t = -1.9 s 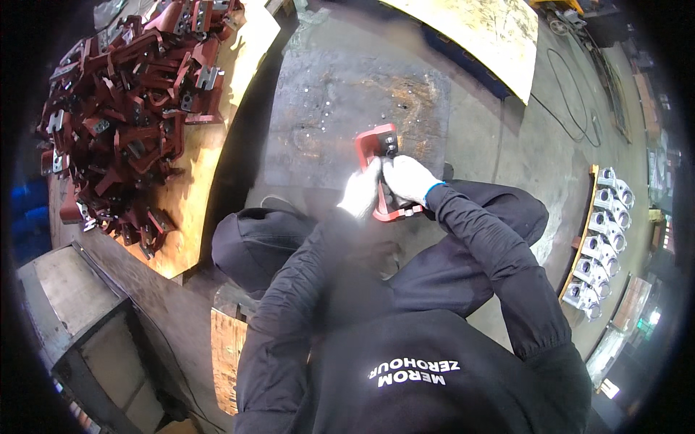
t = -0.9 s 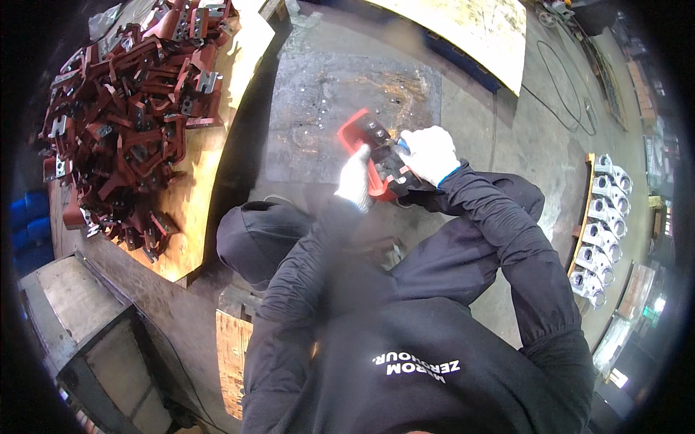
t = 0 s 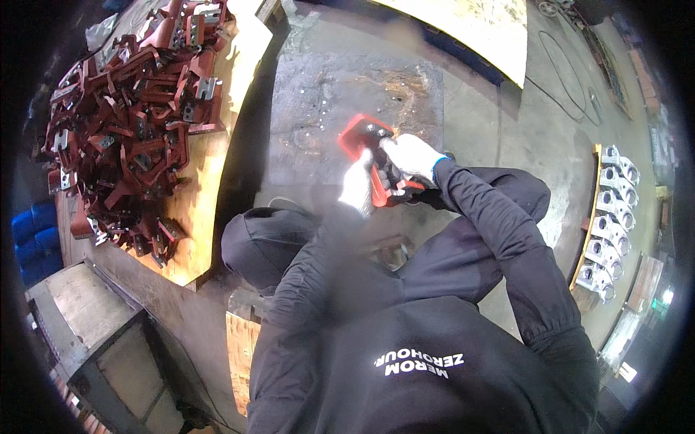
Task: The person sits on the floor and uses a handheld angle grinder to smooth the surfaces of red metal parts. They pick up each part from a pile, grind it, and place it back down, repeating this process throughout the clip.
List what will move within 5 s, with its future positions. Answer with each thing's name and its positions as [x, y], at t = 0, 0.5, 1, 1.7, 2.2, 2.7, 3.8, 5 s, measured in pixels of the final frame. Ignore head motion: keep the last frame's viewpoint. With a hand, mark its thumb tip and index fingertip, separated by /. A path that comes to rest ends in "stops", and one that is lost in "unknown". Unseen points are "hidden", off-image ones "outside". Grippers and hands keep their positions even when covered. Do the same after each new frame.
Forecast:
red U-shaped metal bracket: [371, 159] [370, 153] [345, 134] [350, 135] [355, 136] [359, 134] [350, 143] [352, 143]
blue-handled deburring tool: [393, 152] [404, 148] [416, 158] [423, 152] [426, 153] [427, 153] [416, 180] [407, 183]
left hand: [365, 148]/[381, 150] [363, 142]/[380, 145] [356, 133]/[360, 133] [361, 131]/[366, 133] [368, 132]/[369, 130] [371, 129]/[375, 128] [355, 133]/[356, 136] [351, 136]/[354, 137]
right hand: [381, 145]/[394, 156] [404, 142]/[408, 151] [416, 165]/[415, 147] [421, 155]/[426, 141] [426, 156]/[433, 147] [429, 156]/[436, 148] [409, 180]/[415, 175] [402, 183]/[412, 178]

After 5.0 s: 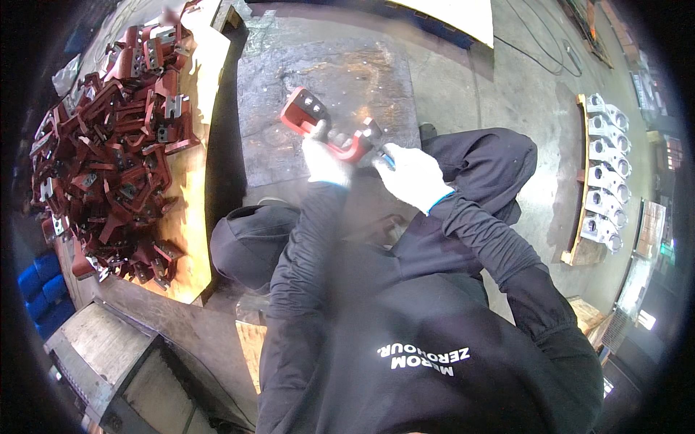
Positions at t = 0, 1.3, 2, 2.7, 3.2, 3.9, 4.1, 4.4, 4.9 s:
red U-shaped metal bracket: [324, 129] [289, 125] [331, 136] [353, 164] [362, 157] [366, 156] [367, 155] [368, 155] [363, 160]
blue-handled deburring tool: [386, 159] [404, 154] [380, 134] [378, 126] [374, 117] [378, 120] [375, 121] [378, 125] [369, 136]
left hand: [322, 123]/[325, 123] [300, 121]/[303, 128] [333, 142]/[308, 130] [353, 144]/[356, 124] [341, 140]/[359, 136] [348, 143]/[367, 151] [348, 142]/[365, 151] [354, 142]/[364, 148] [349, 146]/[361, 153]
right hand: [380, 160]/[390, 153] [382, 133]/[378, 133] [359, 122]/[355, 119] [372, 131]/[380, 120] [368, 118]/[380, 112] [371, 122]/[385, 117] [372, 124]/[386, 120] [371, 128]/[388, 124] [363, 144]/[374, 141]

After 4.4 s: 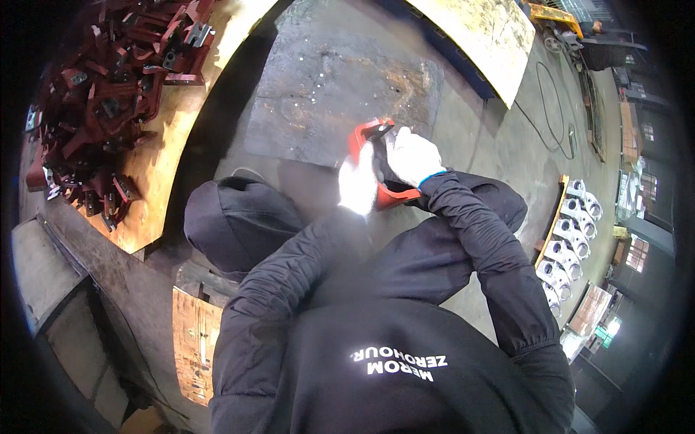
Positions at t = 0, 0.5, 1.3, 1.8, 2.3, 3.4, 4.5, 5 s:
red U-shaped metal bracket: [374, 164] [366, 167] [364, 165] [361, 167] [359, 171] [357, 152] [262, 411] [254, 401]
blue-handled deburring tool: [394, 139] [380, 146] [387, 156] [368, 165] [369, 162] [404, 149] [405, 144] [406, 136]
left hand: [368, 147]/[370, 155] [360, 148]/[365, 159] [350, 144]/[362, 155] [353, 144]/[361, 151] [353, 149]/[361, 155] [357, 140]/[358, 134] [262, 410]/[263, 420] [196, 295]/[186, 295]
right hand: [388, 139]/[403, 142] [373, 151]/[381, 152] [381, 153]/[391, 159] [361, 157]/[370, 163] [358, 158]/[369, 164] [401, 110]/[388, 133] [385, 121]/[388, 124] [389, 137]/[396, 138]

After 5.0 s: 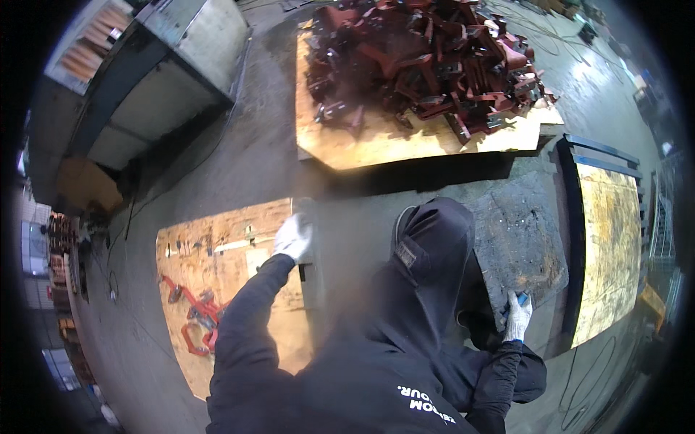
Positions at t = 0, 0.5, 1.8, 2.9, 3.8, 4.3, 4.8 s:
red U-shaped metal bracket: [350, 119] [352, 123] hidden [506, 282] [511, 282] [500, 284] [495, 286]
blue-handled deburring tool: [521, 299] [509, 316] hidden [517, 286] [521, 281] [512, 284] [505, 283]
left hand: [307, 227]/[300, 217] [362, 133]/[343, 128] [518, 277]/[521, 265] [521, 271]/[511, 264] [525, 266]/[522, 280] [509, 264]/[499, 278] [504, 270]/[486, 280]
right hand: [514, 291]/[515, 295] [500, 306]/[504, 310] [510, 308]/[515, 302] [515, 283]/[519, 282] [523, 279]/[521, 286] [515, 279]/[514, 290] [504, 277]/[500, 285]

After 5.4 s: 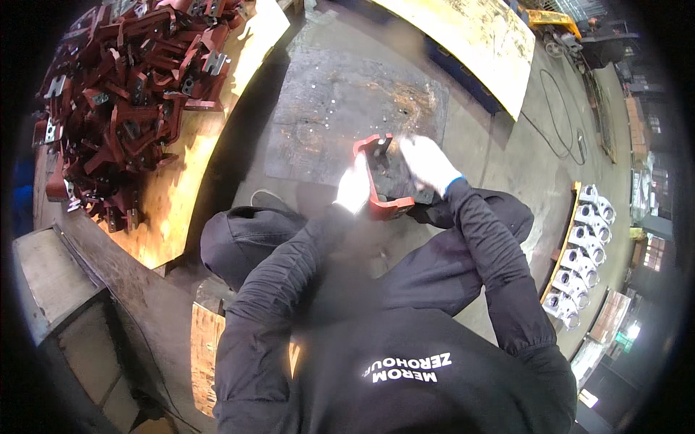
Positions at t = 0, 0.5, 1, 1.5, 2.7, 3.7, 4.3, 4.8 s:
red U-shaped metal bracket: [372, 178] [371, 178] [370, 181] [382, 173] [339, 140] [372, 172] [374, 172] [374, 180]
blue-handled deburring tool: [410, 161] [378, 177] [377, 172] [415, 172] hidden [395, 149] [398, 141] [386, 161]
left hand: [361, 153]/[363, 166] [363, 149]/[371, 155] [365, 158]/[364, 169] [371, 149]/[380, 159] [328, 136]/[343, 136] [369, 152]/[379, 168] [370, 153]/[377, 173] [374, 169]/[367, 179]
right hand: [396, 144]/[398, 154] [371, 169]/[378, 174] [371, 168]/[377, 175] [404, 144]/[400, 161] [385, 153]/[381, 150] [391, 150]/[401, 147] [396, 145]/[407, 142] [383, 160]/[389, 164]

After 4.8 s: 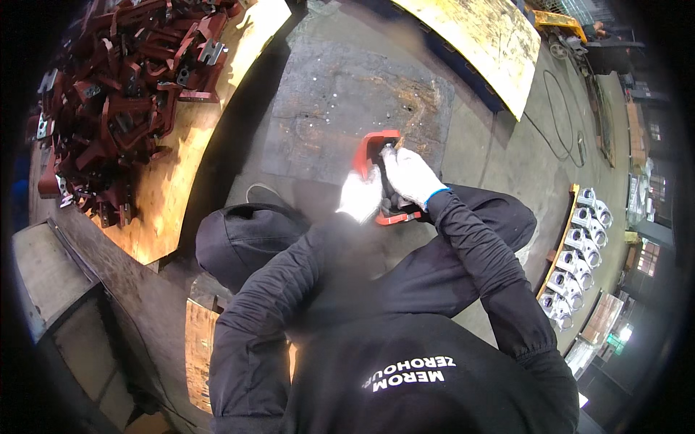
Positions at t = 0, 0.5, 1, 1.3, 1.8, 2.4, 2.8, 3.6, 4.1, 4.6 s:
blue-handled deburring tool: [390, 157] [418, 177] [410, 156] [408, 146] [390, 166] [413, 158] [407, 159] [391, 167] [388, 185] [413, 168]
left hand: [377, 166]/[369, 176] [381, 170]/[372, 179] [380, 161]/[381, 172] [379, 160]/[382, 173] [378, 169]/[375, 178] [379, 167]/[375, 178] [378, 160]/[381, 167] [379, 161]/[386, 165] [381, 167]/[386, 172] [383, 160]/[390, 160]
right hand: [386, 156]/[392, 161] [399, 163]/[405, 165] [407, 158]/[417, 154] [407, 150]/[418, 148] [386, 170]/[394, 170] [402, 152]/[409, 169] [401, 159]/[411, 161] [391, 167]/[399, 172] [383, 165]/[386, 176] [405, 165]/[409, 171]

